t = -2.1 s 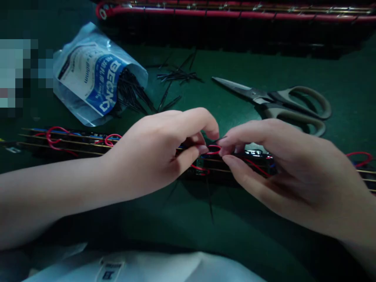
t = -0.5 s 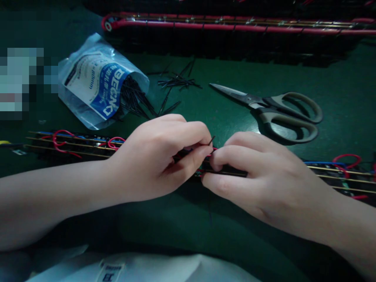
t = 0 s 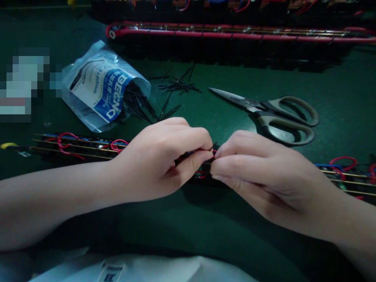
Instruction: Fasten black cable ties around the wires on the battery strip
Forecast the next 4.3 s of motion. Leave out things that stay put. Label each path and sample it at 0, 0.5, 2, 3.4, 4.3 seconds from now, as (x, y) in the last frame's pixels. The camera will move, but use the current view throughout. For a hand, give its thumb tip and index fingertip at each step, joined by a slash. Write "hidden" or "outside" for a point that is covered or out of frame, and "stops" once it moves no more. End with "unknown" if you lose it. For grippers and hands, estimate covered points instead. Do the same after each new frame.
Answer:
black cable tie: hidden hidden hidden (244, 135) (229, 144)
left hand: (204, 146)/(202, 160) (200, 148)/(202, 158) (169, 105)/(164, 113) (207, 147)/(206, 157) (205, 133)/(215, 143)
right hand: (218, 170)/(213, 181) (219, 163)/(213, 173) (215, 164)/(212, 169) (225, 145)/(232, 157) (229, 147)/(236, 147)

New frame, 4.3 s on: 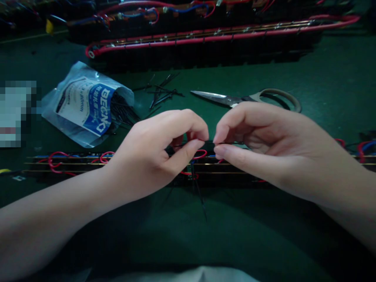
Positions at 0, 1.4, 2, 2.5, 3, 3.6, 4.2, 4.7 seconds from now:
long black battery strip with wires: (195, 169) (195, 168) (171, 170) stops
black cable tie: (213, 144) (234, 137) (223, 153) (229, 151) (230, 153) (235, 154) (235, 153) (229, 169)
left hand: (189, 136)/(201, 145) (195, 158)/(197, 162) (188, 160)/(186, 158) (195, 166)/(199, 167) (189, 164)/(198, 168) (190, 164)/(197, 168) (190, 162)/(198, 166) (188, 159)/(198, 165)
right hand: (212, 148)/(217, 147) (220, 138)/(230, 137) (211, 155)/(222, 153) (222, 151)/(233, 153) (223, 149)/(235, 149) (225, 146)/(240, 146) (231, 142)/(250, 144) (220, 163)/(228, 166)

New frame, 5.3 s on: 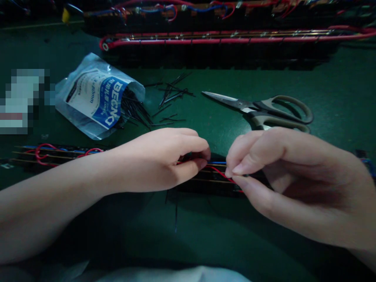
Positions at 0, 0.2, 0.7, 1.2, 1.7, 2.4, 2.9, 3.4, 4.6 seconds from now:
black cable tie: (240, 175) (231, 181) (230, 180) (228, 183) (225, 182) (225, 181) (224, 175) (214, 174) (213, 169)
left hand: (199, 159)/(204, 167) (200, 159)/(205, 168) (198, 156)/(196, 167) (199, 154)/(200, 166) (196, 150)/(203, 159) (196, 152)/(191, 163) (196, 149)/(193, 159) (201, 146)/(200, 157) (199, 156)/(209, 165)
right hand: (232, 169)/(240, 175) (229, 179)/(236, 186) (228, 179)/(237, 181) (226, 178)/(228, 185) (227, 181)/(231, 188) (226, 176)/(232, 181) (224, 175)/(229, 179) (220, 173)/(218, 183) (220, 169)/(215, 175)

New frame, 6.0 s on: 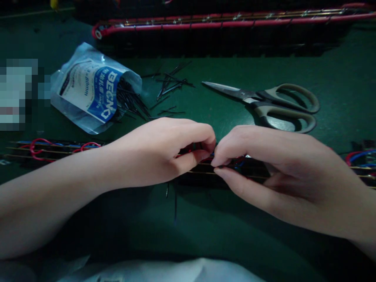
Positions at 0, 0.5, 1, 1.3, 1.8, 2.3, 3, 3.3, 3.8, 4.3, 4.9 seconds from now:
left hand: (198, 152)/(204, 160) (200, 150)/(207, 158) (192, 145)/(210, 152) (191, 142)/(208, 146) (198, 145)/(210, 155) (198, 145)/(203, 157) (198, 145)/(203, 158) (198, 146)/(203, 157) (197, 147)/(203, 158) (193, 149)/(199, 161) (195, 149)/(198, 162)

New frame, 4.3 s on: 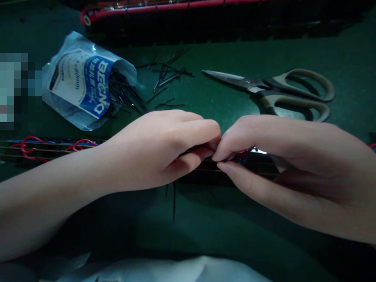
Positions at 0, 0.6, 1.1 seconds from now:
left hand: (193, 144)/(199, 157) (195, 144)/(198, 158) (201, 146)/(199, 157)

